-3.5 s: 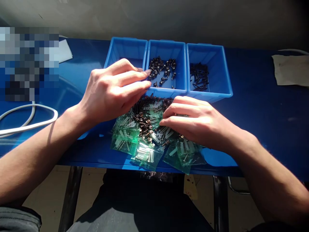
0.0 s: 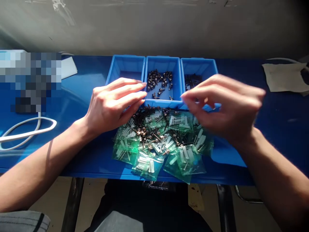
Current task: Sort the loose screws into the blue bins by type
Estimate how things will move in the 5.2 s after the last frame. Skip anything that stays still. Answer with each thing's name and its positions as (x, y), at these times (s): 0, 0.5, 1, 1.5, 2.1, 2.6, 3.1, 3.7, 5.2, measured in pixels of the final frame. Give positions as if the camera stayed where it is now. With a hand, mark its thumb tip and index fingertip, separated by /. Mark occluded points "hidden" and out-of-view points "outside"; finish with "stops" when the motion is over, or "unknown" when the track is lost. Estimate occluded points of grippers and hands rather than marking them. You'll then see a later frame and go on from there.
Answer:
right hand: (185, 100)/(181, 103) (159, 131)/(156, 135) (169, 121)/(167, 122) (162, 127)/(154, 125) (171, 117)/(178, 113) (161, 134)/(154, 130) (160, 133)/(159, 139) (167, 123)/(158, 121) (168, 120)/(162, 121)

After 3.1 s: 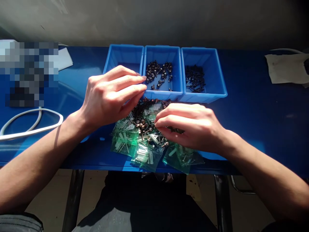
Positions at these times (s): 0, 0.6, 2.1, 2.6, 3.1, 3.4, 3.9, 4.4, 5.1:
right hand: (160, 124)/(158, 130) (167, 114)/(157, 112) (167, 111)/(162, 113) (167, 113)/(155, 109) (167, 116)/(154, 111) (164, 115)/(155, 114) (162, 116)/(149, 112) (188, 84)/(179, 89) (182, 154)/(156, 129)

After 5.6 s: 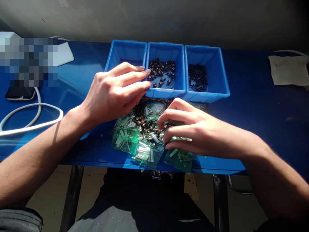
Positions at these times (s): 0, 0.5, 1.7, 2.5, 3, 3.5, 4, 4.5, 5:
right hand: (164, 144)/(169, 143) (181, 94)/(181, 69) (173, 122)/(160, 116) (181, 100)/(172, 79) (160, 125)/(154, 128) (176, 105)/(176, 108) (164, 124)/(156, 123) (166, 123)/(163, 126) (190, 84)/(187, 78)

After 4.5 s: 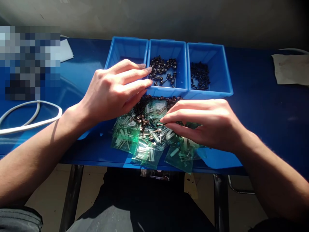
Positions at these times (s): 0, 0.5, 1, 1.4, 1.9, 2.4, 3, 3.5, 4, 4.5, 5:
right hand: (167, 123)/(164, 125) (193, 82)/(189, 76) (181, 101)/(176, 101) (171, 118)/(165, 121) (173, 113)/(167, 116) (221, 71)/(219, 42) (172, 119)/(169, 125) (203, 74)/(204, 75) (171, 118)/(164, 118) (173, 125)/(163, 123) (181, 127)/(172, 128)

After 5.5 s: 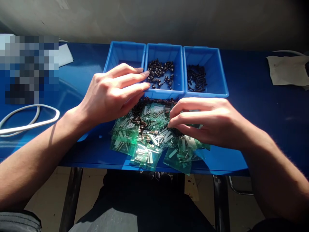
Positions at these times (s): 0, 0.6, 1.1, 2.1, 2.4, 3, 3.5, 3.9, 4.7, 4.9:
right hand: (175, 123)/(171, 130) (213, 76)/(205, 51) (171, 125)/(165, 129) (174, 124)/(169, 132) (176, 128)/(173, 133) (181, 113)/(179, 110) (169, 119)/(161, 121) (155, 124)/(153, 131) (145, 125)/(146, 128) (145, 123)/(144, 126)

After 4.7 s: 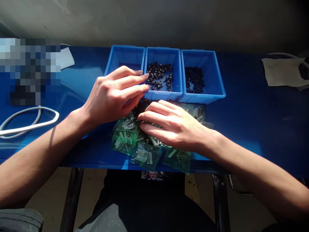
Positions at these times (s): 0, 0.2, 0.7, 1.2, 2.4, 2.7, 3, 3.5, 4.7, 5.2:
right hand: (144, 126)/(146, 129) (145, 124)/(144, 127) (144, 124)/(145, 127) (162, 109)/(157, 113) (145, 119)/(140, 122) (145, 120)/(144, 125) (161, 110)/(164, 111) (160, 112)/(146, 109) (172, 104)/(158, 98) (155, 116)/(152, 119)

